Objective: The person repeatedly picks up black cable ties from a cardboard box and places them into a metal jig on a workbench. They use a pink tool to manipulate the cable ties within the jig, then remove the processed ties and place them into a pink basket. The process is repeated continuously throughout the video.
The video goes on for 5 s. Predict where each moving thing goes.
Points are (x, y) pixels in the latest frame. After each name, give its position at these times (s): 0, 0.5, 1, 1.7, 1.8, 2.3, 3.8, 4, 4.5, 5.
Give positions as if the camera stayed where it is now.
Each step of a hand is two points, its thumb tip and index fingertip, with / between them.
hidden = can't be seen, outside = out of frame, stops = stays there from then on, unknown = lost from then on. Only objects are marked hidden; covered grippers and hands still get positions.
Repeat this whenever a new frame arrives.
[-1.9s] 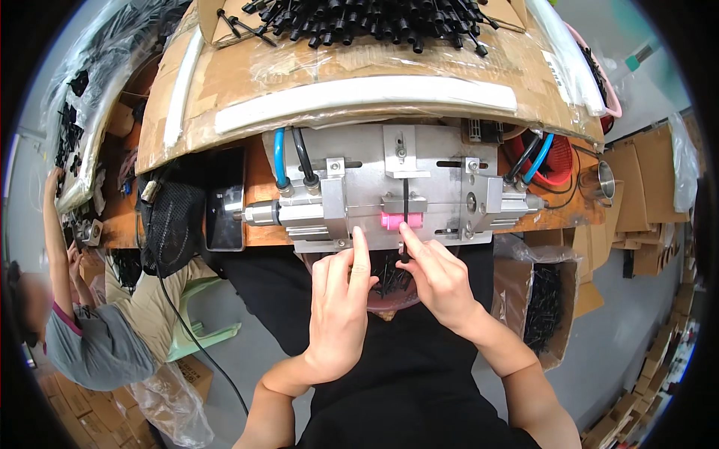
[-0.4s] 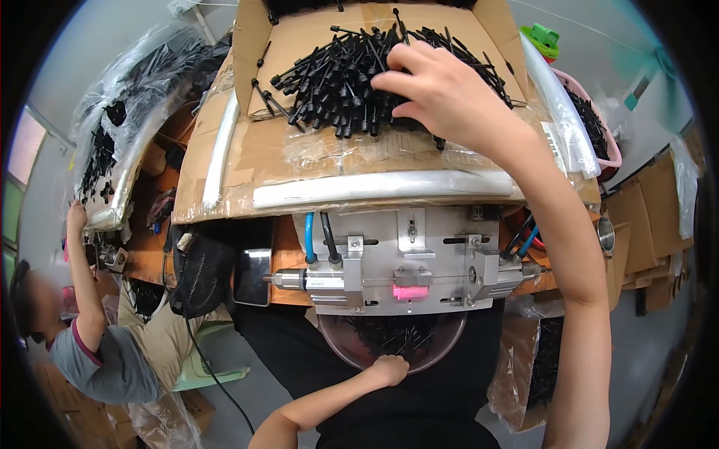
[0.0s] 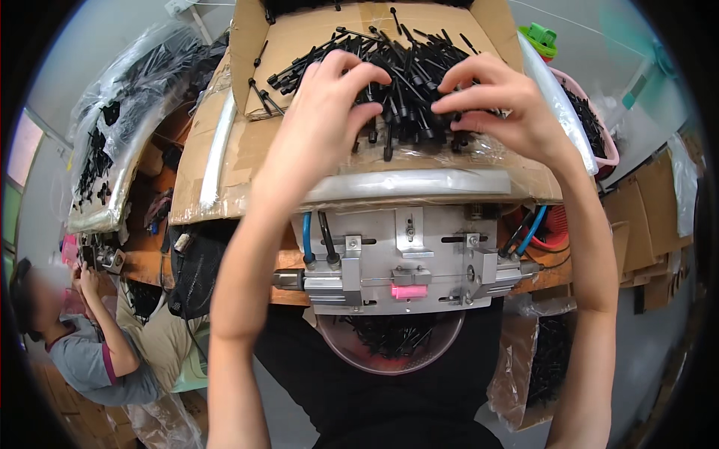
black cable tie: hidden (312, 41) (390, 256) (416, 285) (419, 288) hidden hidden hidden hidden hidden
black cable tie: hidden hidden (585, 101) (448, 286) (429, 291) (417, 285) hidden hidden hidden hidden
black cable tie: hidden hidden hidden hidden hidden hidden (320, 181) (404, 275) (415, 275) hidden
black cable tie: hidden hidden hidden hidden hidden hidden (533, 146) (566, 138) (561, 228) (416, 284)
black cable tie: hidden hidden hidden hidden hidden hidden (337, 156) (337, 156) (337, 156) (365, 158)
left hand: (371, 103)/(381, 78) (313, 39)/(320, 38) (385, 317)/(392, 276) (405, 331)/(404, 287) (388, 334)/(383, 286) (378, 315)/(381, 258) (328, 252)/(330, 217) (393, 336)/(407, 291) (399, 329)/(415, 285) (384, 169)/(359, 153)
right hand: (456, 126)/(444, 108) (553, 16)/(527, 16) (626, 131)/(601, 105) (434, 325)/(447, 292) (420, 329)/(429, 296) (430, 319)/(433, 283) (536, 158)/(533, 153) (554, 156)/(544, 139) (504, 273)/(523, 236) (406, 328)/(414, 291)

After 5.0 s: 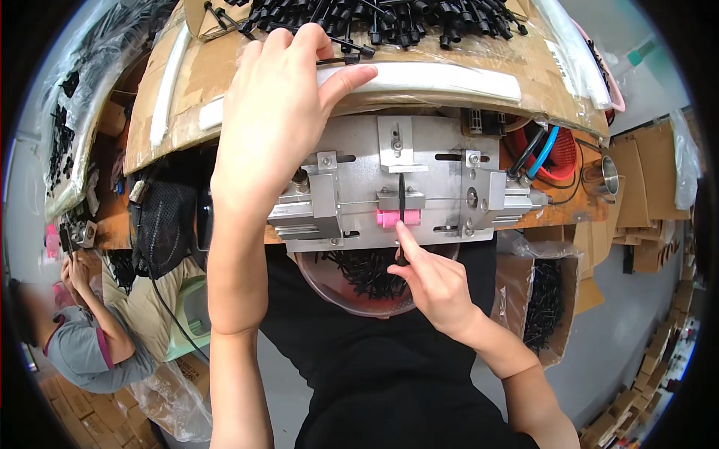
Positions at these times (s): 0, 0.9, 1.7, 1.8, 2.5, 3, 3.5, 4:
black cable tie: (328, 61) (403, 200) hidden hidden hidden hidden hidden hidden
black cable tie: hidden hidden (300, 78) (359, 173) (400, 199) hidden hidden hidden
black cable tie: hidden hidden (505, 7) outside (635, 68) hidden hidden hidden
left hand: (353, 69)/(320, 54) (394, 265)/(403, 217) (314, 151)/(312, 119) (356, 246)/(365, 198) (390, 256)/(410, 197) (326, 53)/(316, 42) (341, 60)/(315, 49) (335, 77)/(305, 62)
right hand: (393, 267)/(399, 222) (450, 269)/(481, 209) (487, 4)/outside (513, 7)/outside (632, 81)/(631, 79) outside (403, 34)/(415, 25) outside

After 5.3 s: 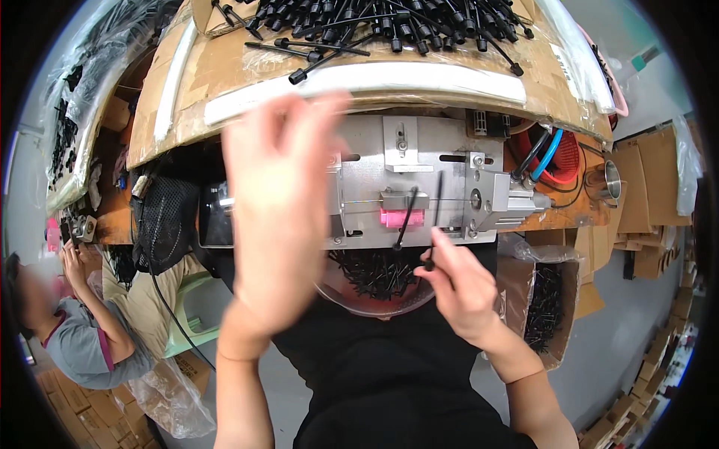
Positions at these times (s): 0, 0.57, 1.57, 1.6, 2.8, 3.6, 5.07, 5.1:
black cable tie: (436, 219) (391, 222) hidden hidden hidden hidden hidden hidden
black cable tie: hidden (346, 50) (444, 218) (433, 220) hidden hidden hidden hidden
black cable tie: hidden hidden (342, 165) (342, 165) (321, 152) (400, 201) hidden hidden
black cable tie: hidden hidden hidden hidden (341, 12) (601, 83) hidden hidden
black cable tie: (281, 49) (281, 49) (281, 49) (281, 49) (281, 49) (281, 49) (286, 80) (286, 84)
left hand: (321, 147)/(337, 99) outside (322, 249)/(326, 213) (279, 233)/(287, 207) (268, 174)/(283, 154) (384, 264)/(402, 213) (311, 95)/(290, 79) (308, 98)/(292, 83)
right hand: (421, 265)/(436, 224) (472, 168)/(481, 128) (428, 264)/(443, 224) (419, 267)/(432, 225) (373, 8)/(386, 1) (625, 158)/(601, 97) (449, 0)/outside outside

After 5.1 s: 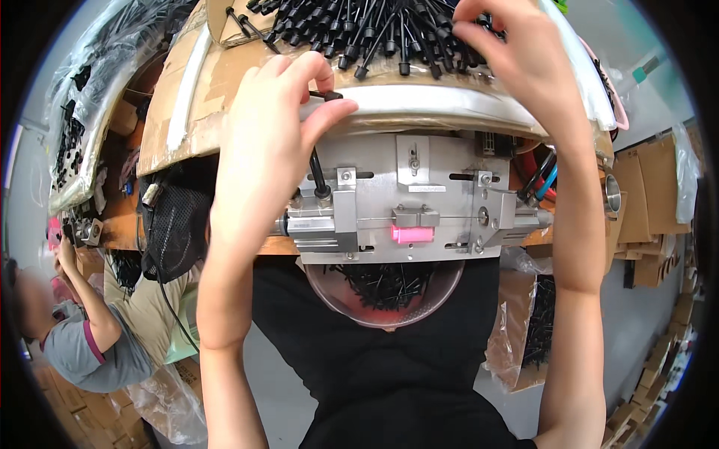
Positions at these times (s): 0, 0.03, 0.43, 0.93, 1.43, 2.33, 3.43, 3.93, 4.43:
black cable tie: (317, 94) (317, 98) (415, 219) (420, 237) hidden hidden hidden hidden hidden
black cable tie: (477, 22) (490, 16) (601, 81) (438, 238) (416, 232) hidden hidden hidden hidden
left hand: (339, 111)/(320, 93) (337, 114)/(323, 97) (400, 282)/(417, 233) (384, 139)/(399, 96) (365, 249)/(389, 192) (386, 42)/(389, 32) (400, 284)/(418, 232) (363, 70)/(376, 50) (404, 73)/(402, 55)
right hand: (472, 26)/(471, 15) (480, 22)/(480, 11) (629, 129)/(610, 94) (426, 284)/(438, 244) (438, 187)/(454, 132) (417, 275)/(424, 247) (505, 249)/(507, 226) (429, 45)/(434, 29) (476, 27)/(474, 23)

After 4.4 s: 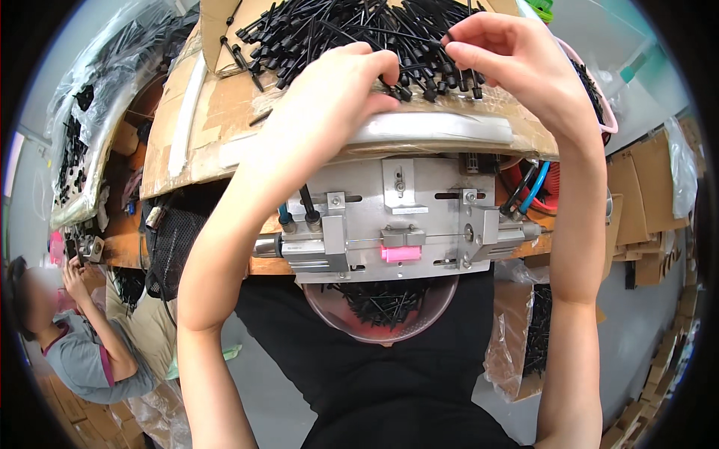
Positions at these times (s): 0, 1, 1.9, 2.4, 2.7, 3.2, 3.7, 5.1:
black cable tie: (388, 88) (336, 130) (410, 257) hidden hidden hidden hidden hidden
black cable tie: (447, 42) (573, 79) (427, 253) (402, 249) (402, 249) hidden hidden hidden
black cable tie: hidden hidden hidden (346, 116) (355, 168) (412, 234) hidden hidden
black cable tie: hidden hidden hidden hidden hidden (595, 112) (406, 247) hidden
black cable tie: hidden hidden hidden hidden hidden hidden (324, 85) (404, 261)
left hand: (387, 99)/(384, 82) (325, 202)/(329, 172) (368, 123)/(357, 83) (354, 131)/(350, 113) (362, 249)/(364, 211) (400, 288)/(413, 246) (333, 75)/(335, 67) (318, 98)/(298, 79)
right hand: (451, 50)/(451, 45) (619, 101)/(588, 78) (416, 298)/(424, 259) (429, 198)/(434, 160) (428, 57)/(431, 49) (580, 179)/(591, 148) (402, 290)/(405, 254) (424, 300)/(420, 266)

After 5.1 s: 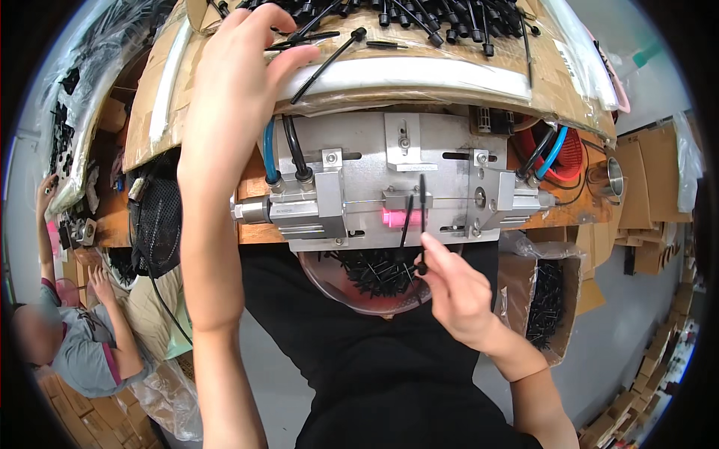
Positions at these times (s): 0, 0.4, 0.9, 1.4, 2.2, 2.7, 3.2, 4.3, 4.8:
black cable tie: (422, 220) (410, 212) (406, 214) hidden hidden hidden hidden hidden hidden
black cable tie: hidden hidden (170, 8) (406, 200) hidden hidden hidden hidden hidden
black cable tie: (528, 54) (528, 54) (562, 87) (611, 101) (407, 213) hidden hidden hidden hidden
black cable tie: hidden hidden (283, 50) (283, 50) (281, 52) (400, 213) (402, 205) hidden hidden
black cable tie: hidden hidden hidden (324, 36) (324, 36) (324, 36) (324, 36) (406, 203) (415, 210)
black cable tie: hidden hidden hidden hidden hidden hidden (530, 64) (594, 51) (452, 219)
left hand: (307, 50)/(286, 31) (268, 25)/(266, 15) (153, 50)/(158, 41) (393, 266)/(407, 215) (228, 74)/(234, 63) (393, 284)/(411, 239) (390, 272)/(411, 216) (391, 269)/(407, 218) (358, 112)/(360, 58)
right hand: (427, 271)/(425, 233) (413, 262)/(409, 220) (568, 92)/(574, 85) (658, 190)/(626, 123) (399, 259)/(408, 221) (439, 13)/outside (462, 257)/(480, 218) (592, 60)/(588, 43) (435, 269)/(446, 231)

